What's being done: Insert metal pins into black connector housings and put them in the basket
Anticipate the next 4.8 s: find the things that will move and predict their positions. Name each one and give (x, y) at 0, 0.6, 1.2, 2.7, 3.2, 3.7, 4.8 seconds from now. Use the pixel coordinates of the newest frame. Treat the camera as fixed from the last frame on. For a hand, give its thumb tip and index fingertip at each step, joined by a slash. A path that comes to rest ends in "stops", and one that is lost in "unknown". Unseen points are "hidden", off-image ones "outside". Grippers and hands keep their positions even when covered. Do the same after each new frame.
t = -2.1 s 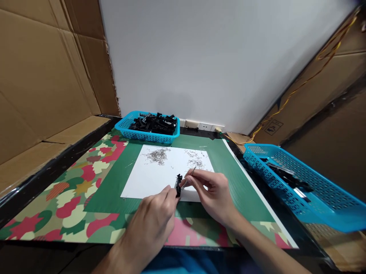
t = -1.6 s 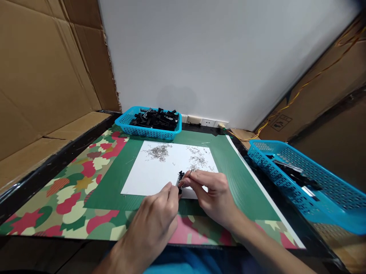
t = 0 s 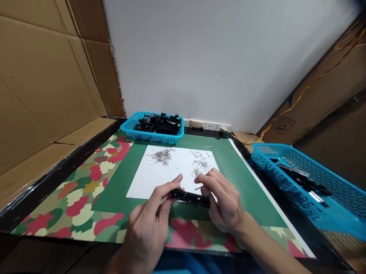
black connector housing: (190, 199) (186, 207) (192, 205) (181, 194) (178, 195) (174, 197) (174, 196)
thin metal rod tool: (198, 188) (192, 183) (190, 183) (186, 190) hidden hidden (182, 192)
left hand: (167, 195)/(179, 184) (162, 198)/(173, 189) stops
right hand: (205, 188)/(196, 187) (198, 183)/(191, 186) (196, 184)/(190, 187) (203, 185)/(197, 193) (198, 194)/(186, 194) (188, 191)/(181, 198) (181, 183)/(181, 194)

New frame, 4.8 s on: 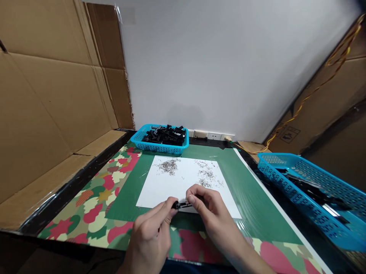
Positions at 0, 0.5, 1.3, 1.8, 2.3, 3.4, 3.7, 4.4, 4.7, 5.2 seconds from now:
black connector housing: (182, 205) (180, 197) (176, 197) (176, 198) (176, 197) (175, 199) (179, 203) (179, 207) stops
thin metal rod tool: (189, 201) (196, 195) (182, 216) (183, 221) (222, 186) hidden hidden hidden hidden hidden
left hand: (170, 207)/(182, 198) (173, 203)/(178, 196) (172, 201)/(177, 197) (173, 200)/(176, 196) (174, 201)/(177, 199) (173, 199)/(177, 199) stops
right hand: (188, 192)/(188, 203) (198, 191)/(199, 202) (187, 217)/(184, 225) (189, 219)/(186, 230) (224, 184)/(228, 194) (221, 179)/(224, 181) stops

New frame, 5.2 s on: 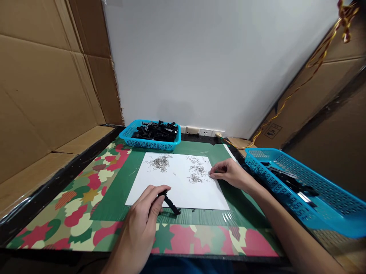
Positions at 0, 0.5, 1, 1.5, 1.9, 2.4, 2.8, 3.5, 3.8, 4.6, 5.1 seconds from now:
black connector housing: (170, 203) (170, 204) (170, 205) (163, 213) (179, 219) (181, 225) (184, 227) (184, 232) (186, 233) (185, 211) (177, 206)
thin metal rod tool: hidden hidden hidden hidden (197, 185) (198, 193) (201, 197) (203, 206) (206, 213) (204, 211) (199, 237)
left hand: (163, 195)/(170, 190) (163, 195)/(171, 191) (163, 195)/(171, 190) (163, 190)/(171, 194) (174, 191)/(185, 189) (175, 196)/(185, 190) (174, 198)/(180, 191) (178, 200)/(189, 193) (178, 202)/(189, 196) (180, 207)/(183, 193) (178, 206)/(180, 195)
right hand: (210, 175)/(212, 176) (210, 175)/(211, 176) (210, 175)/(211, 176) (209, 173)/(212, 175) (177, 203)/(184, 200) (172, 203)/(179, 202) (174, 202)/(178, 203) (179, 204)/(177, 211) (180, 207)/(181, 217) (188, 217)/(176, 194) (198, 208)/(183, 205)

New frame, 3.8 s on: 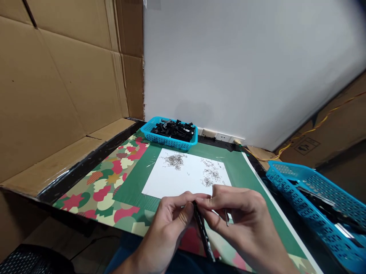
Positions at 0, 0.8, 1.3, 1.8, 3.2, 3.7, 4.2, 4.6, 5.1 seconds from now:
black connector housing: (204, 232) (204, 211) (196, 204) (194, 203) (185, 197) stops
thin metal rod tool: (226, 218) (225, 215) (218, 238) (212, 244) (202, 183) (191, 180) (191, 180) (192, 183) (192, 184)
left hand: (197, 200)/(208, 197) (198, 205)/(202, 192) (196, 204)/(198, 194) (196, 205)/(199, 195) (174, 202)/(186, 201) (176, 200)/(185, 204) (177, 201)/(187, 200) (179, 201)/(185, 206) (176, 202)/(181, 213)
right hand: (200, 206)/(200, 216) (208, 217)/(197, 192) (217, 211)/(204, 204) (215, 226)/(201, 200) (195, 184)/(191, 195) (186, 179)/(185, 193) (186, 181)/(187, 195) (188, 183)/(191, 202) (188, 184)/(190, 202)

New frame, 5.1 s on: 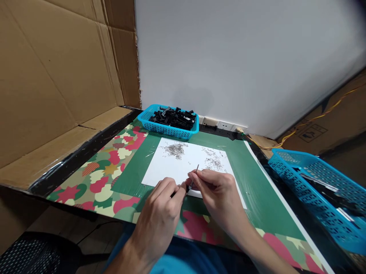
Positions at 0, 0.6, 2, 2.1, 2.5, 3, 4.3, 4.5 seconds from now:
black connector housing: (186, 187) (184, 186) (194, 190) (193, 191) (192, 195) (194, 193) (189, 191) (189, 192)
thin metal rod tool: (195, 174) (193, 173) (205, 199) (205, 198) (205, 198) (204, 199) (194, 171) (196, 165)
left hand: (177, 191)/(182, 202) (177, 188)/(182, 198) (179, 194)/(192, 185) (179, 195)/(193, 186) (178, 199)/(191, 190) (182, 194)/(192, 187) (184, 193)/(190, 195) (186, 193)/(191, 194)
right hand: (190, 173)/(192, 192) (192, 175)/(190, 190) (210, 191)/(197, 193) (209, 191)/(197, 193) (214, 196)/(198, 204) (210, 192)/(204, 195) (193, 174)/(193, 179) (193, 173)/(194, 179)

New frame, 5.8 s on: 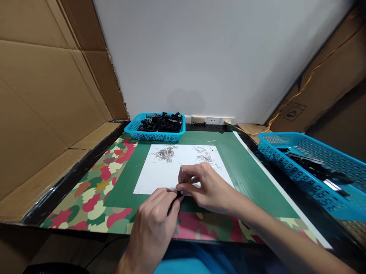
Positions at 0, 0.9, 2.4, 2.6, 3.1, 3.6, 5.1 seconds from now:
black connector housing: (177, 196) (182, 190) (178, 192) (176, 194) (178, 190) stops
thin metal rod tool: (182, 177) hidden hidden hidden hidden hidden (190, 163)
left hand: (174, 197)/(180, 201) (168, 196)/(178, 187) (166, 194)/(173, 188) (164, 194)/(171, 191) (167, 194)/(173, 189) (172, 193)/(176, 187) (173, 192)/(177, 186)
right hand: (180, 187)/(186, 192) (195, 182)/(185, 190) (190, 187)/(178, 194) (188, 190)/(177, 197) (188, 187)/(182, 192) (196, 170)/(186, 175) (191, 159)/(190, 167)

